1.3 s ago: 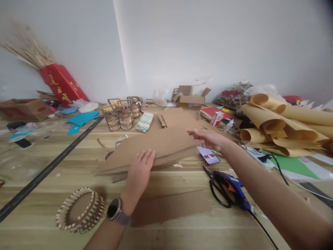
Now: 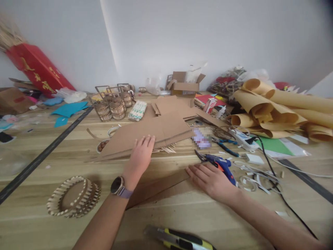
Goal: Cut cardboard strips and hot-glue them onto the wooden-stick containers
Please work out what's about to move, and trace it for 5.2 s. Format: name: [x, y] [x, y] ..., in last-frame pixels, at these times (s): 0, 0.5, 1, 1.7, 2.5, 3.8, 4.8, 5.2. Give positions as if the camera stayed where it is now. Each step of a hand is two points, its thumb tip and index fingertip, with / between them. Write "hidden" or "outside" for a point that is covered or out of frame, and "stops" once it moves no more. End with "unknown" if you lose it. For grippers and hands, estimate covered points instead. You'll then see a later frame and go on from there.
wide cardboard strip: [165, 187] [165, 187] [165, 187] [161, 186] [157, 185] [162, 184] stops
black and clear pen: hidden hidden [194, 175] [201, 192] [205, 193] [209, 192] stops
left hand: [145, 148]/[153, 137] [144, 142]/[152, 132] [149, 147]/[156, 138] [134, 197]/[139, 185] [127, 200]/[130, 193] [127, 202]/[129, 195] stops
right hand: [196, 177]/[184, 173] [155, 147]/[155, 141] [193, 162]/[190, 162] [190, 180]/[189, 178] [195, 182]/[191, 180] [201, 182]/[196, 180] stops

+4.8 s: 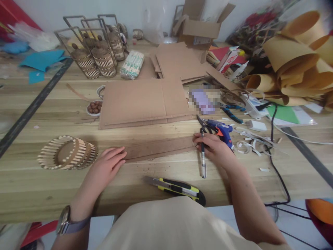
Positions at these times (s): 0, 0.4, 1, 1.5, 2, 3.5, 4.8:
wide cardboard strip: [159, 146] [159, 146] [159, 145] [158, 146] [159, 146] [164, 144] [167, 144]
left hand: [124, 160]/[127, 153] [124, 160]/[127, 154] [125, 160]/[127, 154] [124, 160]/[127, 154] [124, 160]/[127, 154] [140, 148]/[155, 148] [149, 150]/[156, 152]

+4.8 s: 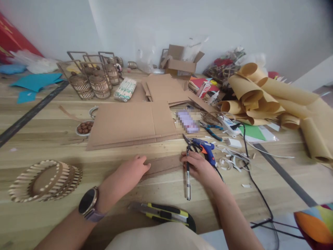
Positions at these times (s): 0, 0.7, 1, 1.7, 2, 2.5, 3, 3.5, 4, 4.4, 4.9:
black and clear pen: [188, 174] [188, 175] [188, 176] [189, 176] [190, 176] [199, 180] [203, 175] [186, 175] stops
left hand: [138, 171]/[145, 172] [137, 169]/[144, 173] [139, 170]/[147, 173] [141, 167]/[154, 166] [143, 168]/[152, 169] [142, 167]/[154, 166] stops
right hand: [185, 164]/[180, 163] [185, 164]/[180, 163] [185, 164]/[180, 163] [185, 164]/[180, 163] [185, 163]/[180, 162] [178, 165]/[172, 159] [182, 163]/[179, 164] [173, 167]/[171, 163] stops

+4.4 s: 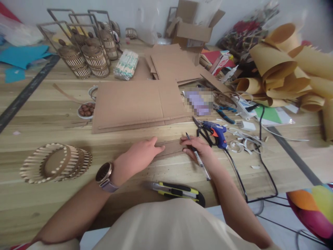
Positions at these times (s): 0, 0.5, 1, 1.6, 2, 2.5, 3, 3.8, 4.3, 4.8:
wide cardboard strip: [166, 144] [166, 144] [166, 145] [166, 145] [166, 145] [166, 146] [166, 145] [169, 144] [162, 146] [155, 150]
black and clear pen: [198, 156] [198, 156] [198, 156] [198, 156] [198, 156] [197, 156] [196, 155] [210, 151] [198, 154] [197, 154]
blue hot glue gun: [216, 132] [216, 132] [216, 132] [216, 132] [216, 132] [216, 132] [216, 132] [225, 132] stops
black scissors: [202, 131] [202, 131] [202, 131] [202, 131] [202, 131] [202, 131] [202, 131] [209, 127] [214, 134] [214, 134]
left hand: [147, 152]/[163, 148] [147, 153]/[163, 149] [146, 152]/[163, 148] [149, 157]/[163, 149] [147, 157]/[162, 149] [150, 157]/[163, 148] [149, 154]/[163, 147] [148, 158]/[162, 147] [146, 159]/[160, 146] [126, 164]/[132, 154]
right hand: [183, 149]/[181, 146] [183, 149]/[180, 146] [183, 149]/[181, 146] [183, 149]/[181, 146] [183, 149]/[181, 146] [183, 149]/[181, 145] [181, 151]/[180, 146] [202, 140]/[198, 140] [188, 146]/[185, 146] [187, 146]/[184, 144]

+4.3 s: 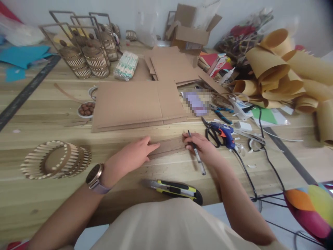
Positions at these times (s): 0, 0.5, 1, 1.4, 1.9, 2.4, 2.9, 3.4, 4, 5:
wide cardboard strip: [161, 144] [155, 147] [156, 147] [156, 147] [157, 147] [160, 146] [176, 142] [166, 147] stops
black and clear pen: [197, 153] [196, 153] [198, 153] [198, 153] [198, 153] [197, 153] [198, 153] [221, 139] [188, 151] [203, 150]
left hand: [145, 157]/[159, 145] [125, 162]/[132, 153] [123, 161]/[130, 153] [122, 160]/[127, 154] [120, 159]/[126, 155] [130, 154]/[138, 155] [150, 145]/[172, 145] [146, 149]/[177, 144] stops
right hand: [186, 146]/[184, 145] [186, 146]/[183, 143] [190, 145]/[186, 144] [190, 145]/[187, 144] [190, 145]/[186, 143] [190, 145]/[186, 143] [190, 145]/[186, 143] [215, 135]/[205, 129] [169, 153]/[170, 153] [192, 143]/[187, 143]

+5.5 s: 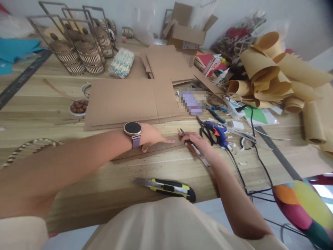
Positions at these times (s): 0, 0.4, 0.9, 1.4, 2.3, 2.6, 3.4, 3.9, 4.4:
black and clear pen: [195, 148] [195, 148] [194, 148] [196, 148] [177, 153] [185, 150] [185, 149] [188, 147] [206, 145]
right hand: [185, 142]/[180, 143] [184, 142]/[180, 143] [184, 141]/[179, 143] [185, 142]/[180, 140] [161, 153]/[159, 154] [168, 150]/[166, 150] [166, 151]/[165, 150] [169, 149]/[169, 149] [186, 145]/[187, 146]

